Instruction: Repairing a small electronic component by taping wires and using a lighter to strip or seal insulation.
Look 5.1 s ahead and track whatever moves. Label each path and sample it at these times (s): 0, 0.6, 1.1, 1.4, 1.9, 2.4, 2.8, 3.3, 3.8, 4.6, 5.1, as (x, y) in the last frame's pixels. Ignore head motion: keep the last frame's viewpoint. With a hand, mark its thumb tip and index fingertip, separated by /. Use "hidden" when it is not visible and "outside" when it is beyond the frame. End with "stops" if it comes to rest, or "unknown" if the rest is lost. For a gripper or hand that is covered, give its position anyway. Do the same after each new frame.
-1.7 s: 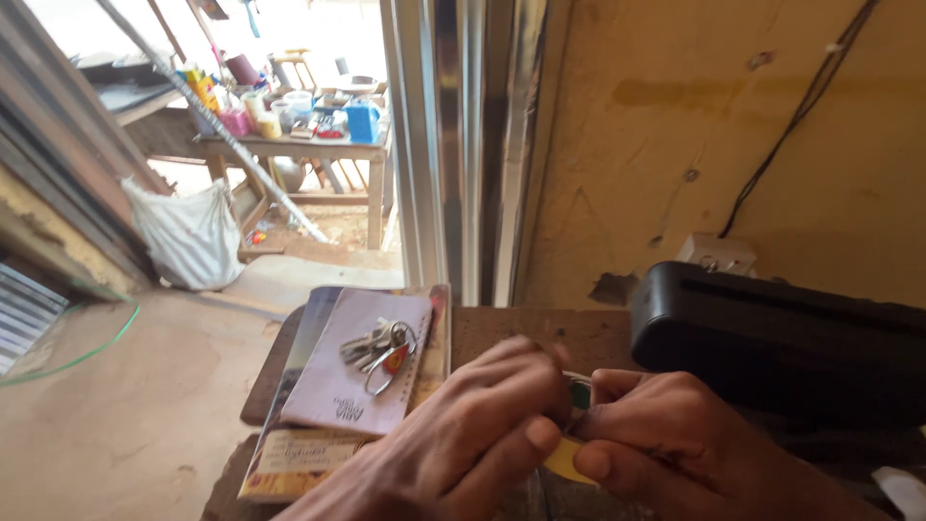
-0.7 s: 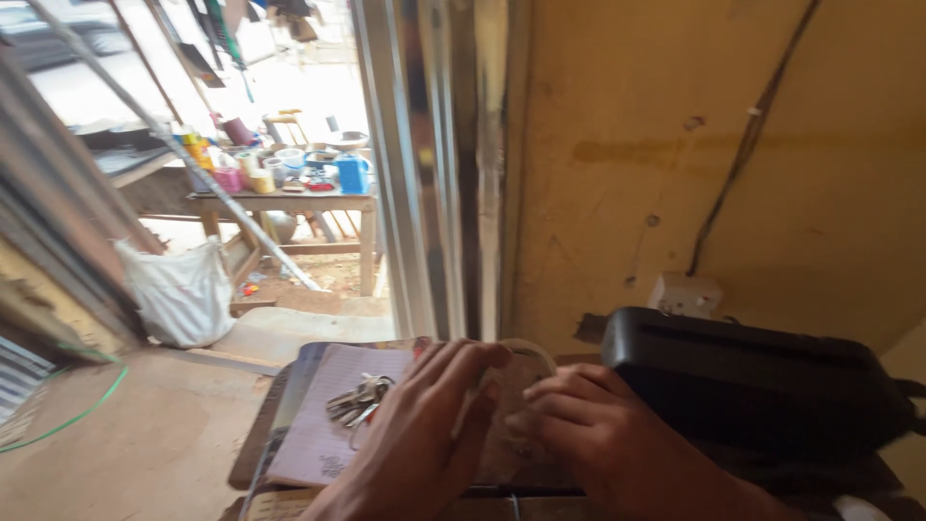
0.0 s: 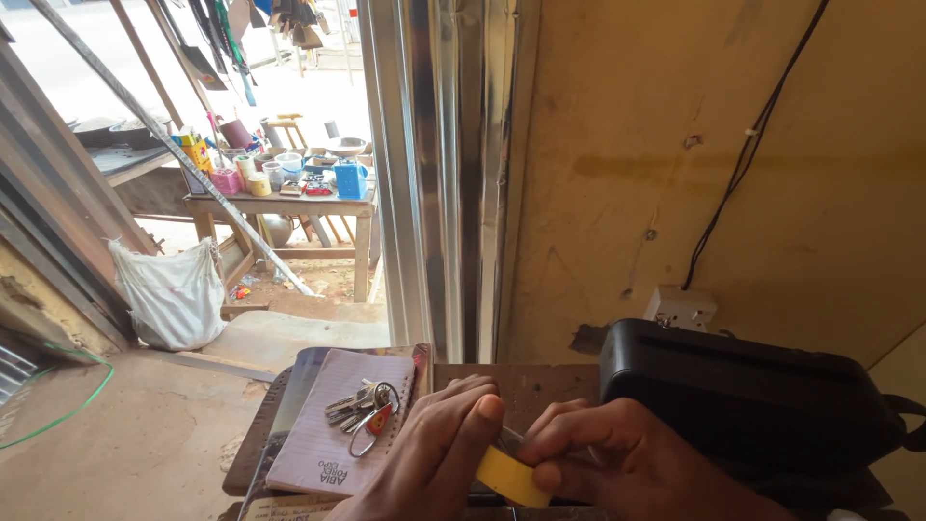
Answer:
yellow tape roll: (512, 466) (523, 456) (519, 422) (501, 419) (522, 386) (522, 394) (519, 393) (498, 402) (524, 374) (511, 371) (517, 385)
left hand: (496, 446)/(495, 399) (503, 426)/(494, 433) (509, 431)/(492, 399) (494, 400)/(483, 382) (503, 418)/(497, 379) (495, 404)/(500, 364) (500, 403)/(502, 367) (501, 405)/(499, 368) (501, 405)/(490, 327) (517, 428)/(468, 314) (510, 449)/(453, 347)
right hand: (548, 481)/(528, 472) (550, 435)/(527, 452) (573, 394)/(552, 398) (558, 421)/(541, 383) (563, 432)/(542, 391) (558, 432)/(541, 382) (554, 434)/(533, 377) (553, 436)/(537, 351) (572, 409)/(565, 328) (555, 429)/(549, 335) (558, 452)/(557, 338)

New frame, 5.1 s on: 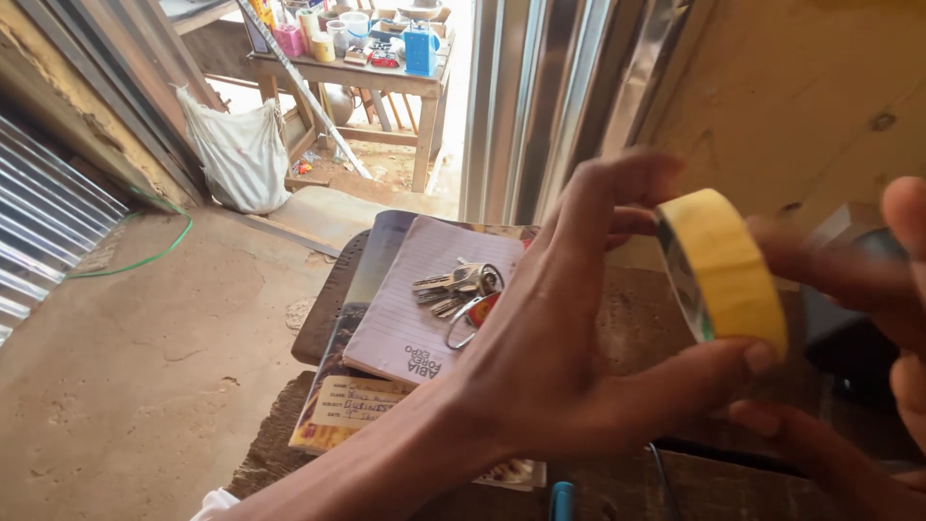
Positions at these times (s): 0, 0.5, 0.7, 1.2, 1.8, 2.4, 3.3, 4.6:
yellow tape roll: (719, 281) (678, 291) (660, 290) (657, 322) (680, 349) (658, 338) (660, 353) (702, 314)
left hand: (716, 373)/(638, 205) (667, 252)/(631, 127) (634, 227)/(668, 189) (630, 226)/(674, 275) (694, 295)/(699, 290) (671, 272)/(654, 211) (678, 300)/(656, 233) (688, 285)/(690, 239)
right hand: (733, 382)/(808, 215) (708, 420)/(803, 242) (691, 433)/(801, 266) (708, 427)/(864, 246) (701, 418)/(718, 278) (709, 413)/(743, 273) (704, 418)/(743, 253) (750, 353)/(741, 247)

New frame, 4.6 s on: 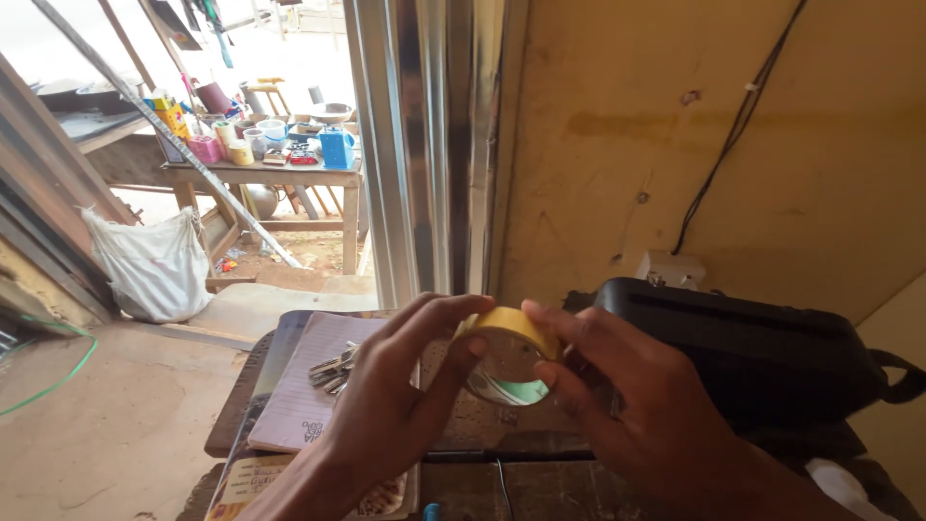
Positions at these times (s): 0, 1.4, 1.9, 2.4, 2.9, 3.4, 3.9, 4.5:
yellow tape roll: (508, 356) (482, 373) (490, 386) (483, 375) (499, 379) (492, 350) (485, 383) (488, 386)
left hand: (482, 339)/(489, 307) (466, 342)/(470, 316) (518, 435)/(513, 352) (487, 427)/(487, 329) (503, 379)/(501, 323) (485, 350)/(504, 325) (507, 381)/(505, 348) (516, 412)/(488, 355)
right hand: (547, 378)/(535, 306) (535, 395)/(507, 349) (559, 405)/(518, 362) (535, 407)/(510, 369) (541, 394)/(522, 335) (647, 316)/(697, 197) (633, 354)/(577, 321) (517, 357)/(500, 311)

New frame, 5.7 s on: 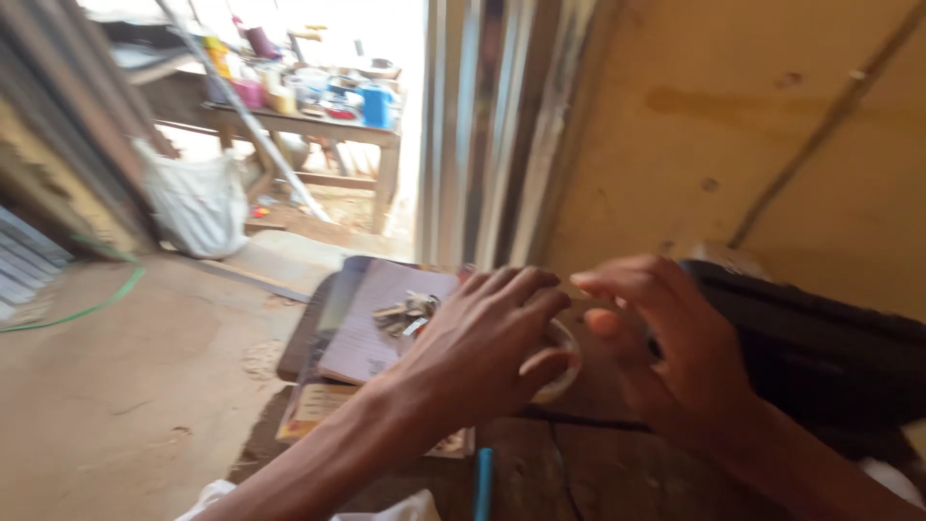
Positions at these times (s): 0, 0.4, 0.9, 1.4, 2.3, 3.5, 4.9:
yellow tape roll: (550, 362) (545, 347) (545, 347) (545, 347) (545, 347) (545, 347) (542, 252)
bunch of keys with orange fob: (407, 317) (415, 306) (427, 291) (440, 275) (617, 330) (613, 326) (613, 318)
left hand: (570, 360)/(556, 297) (428, 332)/(423, 304) (413, 311)/(427, 287) (436, 256)/(437, 246) (586, 315)/(585, 305) (596, 327)/(590, 319) (549, 278)/(531, 275)
right hand: (589, 319)/(584, 282) (604, 323)/(598, 304) (590, 340)/(584, 322) (591, 342)/(585, 325) (591, 346)/(584, 312) (607, 342)/(628, 337) (620, 334)/(610, 344)

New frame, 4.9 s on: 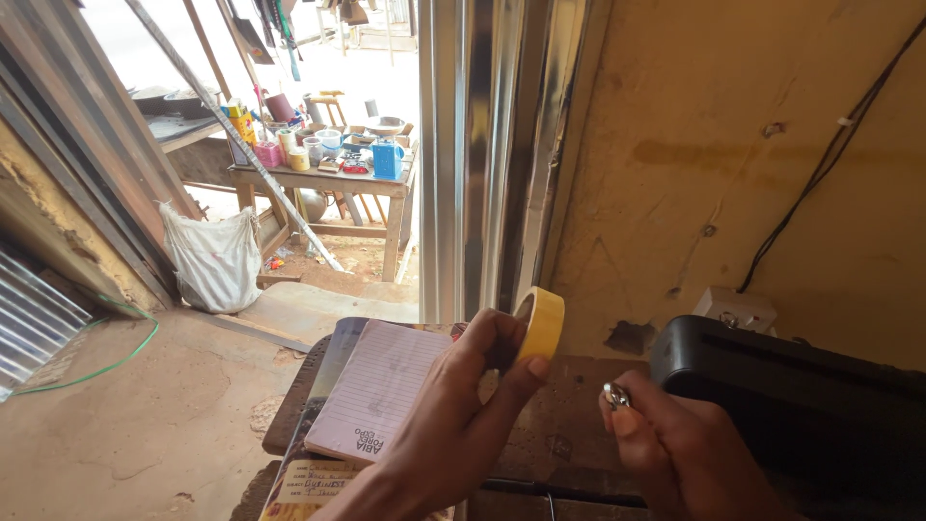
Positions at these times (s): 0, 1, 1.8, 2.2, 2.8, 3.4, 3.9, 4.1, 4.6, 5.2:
yellow tape roll: (535, 333) (546, 351) (565, 432) (566, 428) (552, 448) (558, 456) (555, 401) (561, 394) (563, 399) (556, 388)
bunch of keys with orange fob: (616, 397) (598, 390) (579, 404) (577, 401) (588, 417) (623, 420) (618, 384) (620, 386) (613, 389) (611, 394)
left hand: (542, 361)/(526, 355) (536, 361)/(538, 354) (576, 431)/(565, 422) (577, 417)/(573, 413) (585, 416)/(569, 422) (590, 408)/(575, 435) (577, 400)/(569, 382) (583, 408)/(570, 387) (588, 414)/(565, 379) (585, 407)/(557, 375)
right hand: (623, 415)/(616, 423) (604, 404)/(602, 428) (586, 420)/(608, 413) (583, 421)/(587, 397) (587, 437)/(573, 385) (600, 424)/(606, 386) (608, 401)/(612, 352) (606, 401)/(609, 356) (595, 417)/(608, 355) (600, 415)/(600, 354)

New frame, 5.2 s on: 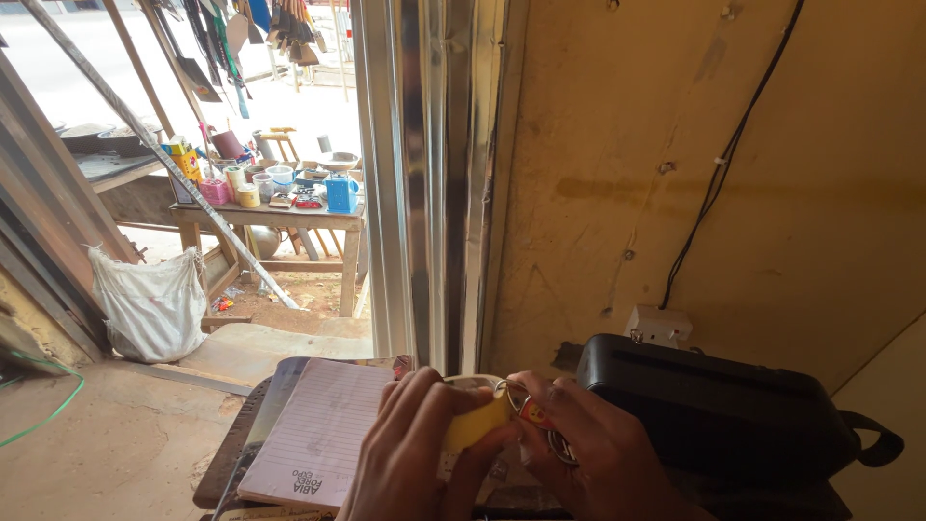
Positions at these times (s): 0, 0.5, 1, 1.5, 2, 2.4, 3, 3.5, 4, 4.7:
yellow tape roll: (475, 414) (467, 416) (465, 426) (483, 458) (433, 447) (394, 438) (336, 425) stops
bunch of keys with orange fob: (534, 414) (532, 409) (523, 416) (525, 404) (509, 437) (514, 444) (519, 454) (337, 371) hidden hidden
left hand: (504, 429)/(479, 401) (494, 428)/(481, 397) (497, 433)/(483, 406) (516, 454)/(508, 435) (403, 389)/(401, 374) (382, 426)/(381, 392) (497, 445)/(489, 446) (340, 306)/(342, 329) (363, 375)/(345, 394) (438, 465)/(432, 446)
right hand: (524, 435)/(524, 377) (523, 427)/(514, 370) (522, 428)/(510, 368) (530, 416)/(517, 369) (496, 452)/(481, 394) (493, 460)/(494, 405) (498, 468)/(504, 405) (495, 473)/(486, 405) (495, 491)/(479, 454) (502, 488)/(489, 462)

